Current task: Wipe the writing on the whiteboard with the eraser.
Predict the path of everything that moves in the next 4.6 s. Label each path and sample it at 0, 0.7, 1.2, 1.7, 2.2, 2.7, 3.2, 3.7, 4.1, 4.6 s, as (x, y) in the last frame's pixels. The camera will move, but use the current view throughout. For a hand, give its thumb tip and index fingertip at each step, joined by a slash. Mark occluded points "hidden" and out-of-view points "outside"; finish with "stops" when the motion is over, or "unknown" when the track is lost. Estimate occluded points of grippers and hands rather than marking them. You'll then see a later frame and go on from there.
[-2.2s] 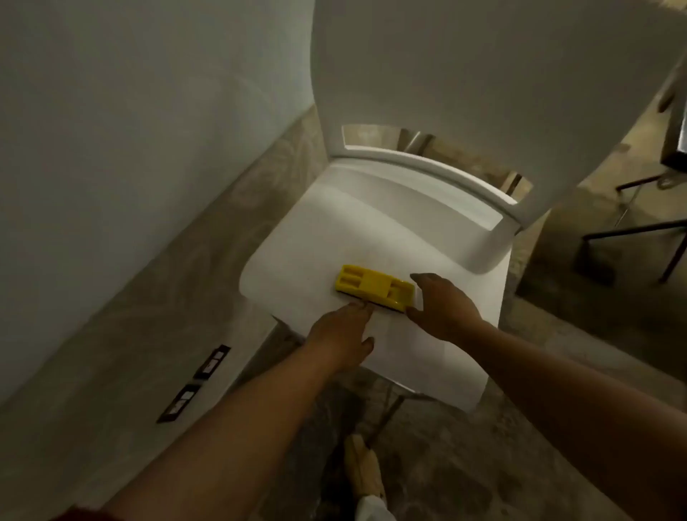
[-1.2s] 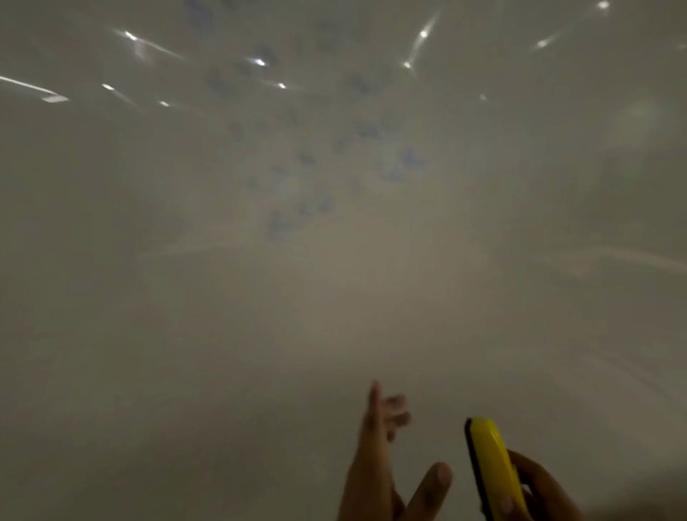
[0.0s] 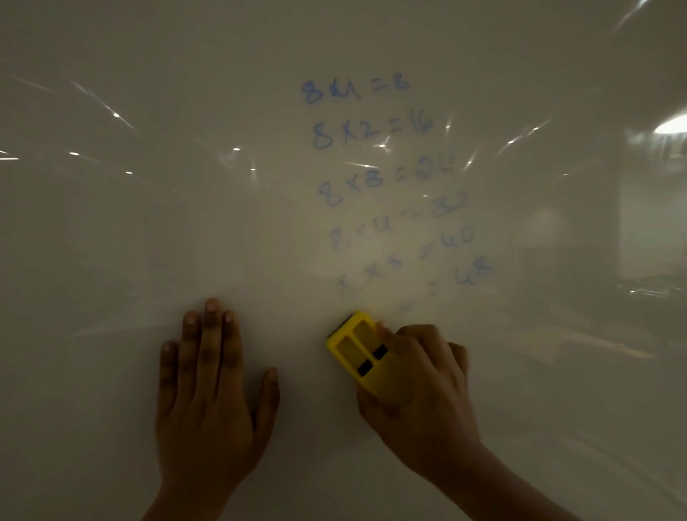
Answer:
yellow whiteboard eraser: (377, 364) (510, 305) (458, 284) (357, 327) (462, 285) (435, 276) (402, 257) (357, 261) (397, 304) (476, 273)
left hand: (264, 368)/(221, 315) (273, 277)/(236, 216) (271, 279)/(233, 218) (272, 278)/(235, 218) (269, 280)/(235, 221) (269, 281)/(235, 221) (271, 282)/(235, 223) (264, 280)/(235, 223) stops
right hand: (364, 391)/(381, 338) (480, 301)/(513, 270) (435, 279)/(469, 243) (358, 339)/(370, 311) (437, 287)/(459, 265) (419, 278)/(451, 238) (374, 270)/(405, 220) (338, 301)/(355, 246) (367, 343)/(389, 301) (456, 258)/(497, 241)

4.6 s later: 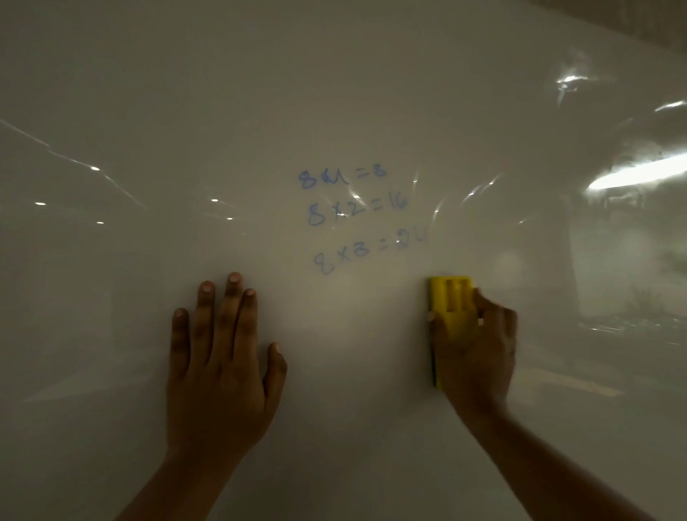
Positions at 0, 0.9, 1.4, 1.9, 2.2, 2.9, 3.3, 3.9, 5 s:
yellow whiteboard eraser: (454, 329) (344, 316) (372, 268) (452, 279) (373, 227) (345, 235) (336, 254) (299, 246) (341, 196)
left hand: (263, 345)/(237, 293) (260, 343)/(237, 295) (260, 343)/(239, 294) (258, 341)/(237, 295) (261, 341)/(239, 293) (260, 343)/(239, 294) (259, 344)/(238, 294) (257, 354)/(237, 297) (234, 387)/(226, 328)
right hand: (436, 316)/(470, 300) (340, 314)/(362, 275) (350, 281)/(375, 239) (436, 259)/(468, 237) (348, 228)/(377, 191) (329, 245)/(350, 199) (335, 264)/(350, 218) (299, 278)/(300, 226) (324, 210)/(342, 176)

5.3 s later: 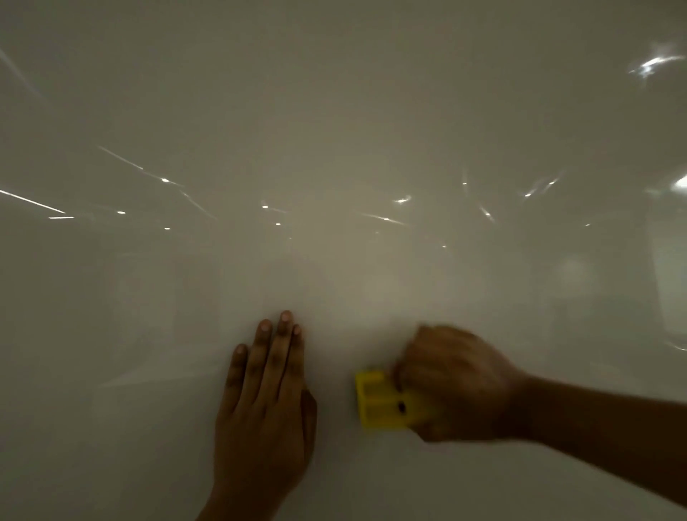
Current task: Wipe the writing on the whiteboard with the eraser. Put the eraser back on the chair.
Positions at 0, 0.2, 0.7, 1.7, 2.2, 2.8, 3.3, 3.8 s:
yellow whiteboard eraser: (408, 401) (536, 313) (486, 422) (360, 366) outside outside outside outside
left hand: (295, 386)/(287, 330) (294, 384)/(286, 328) (298, 385)/(289, 329) (293, 401)/(282, 351) outside outside outside outside
right hand: (412, 403)/(408, 361) (529, 318)/(558, 310) (472, 412)/(501, 424) (350, 384)/(347, 339) outside outside unknown

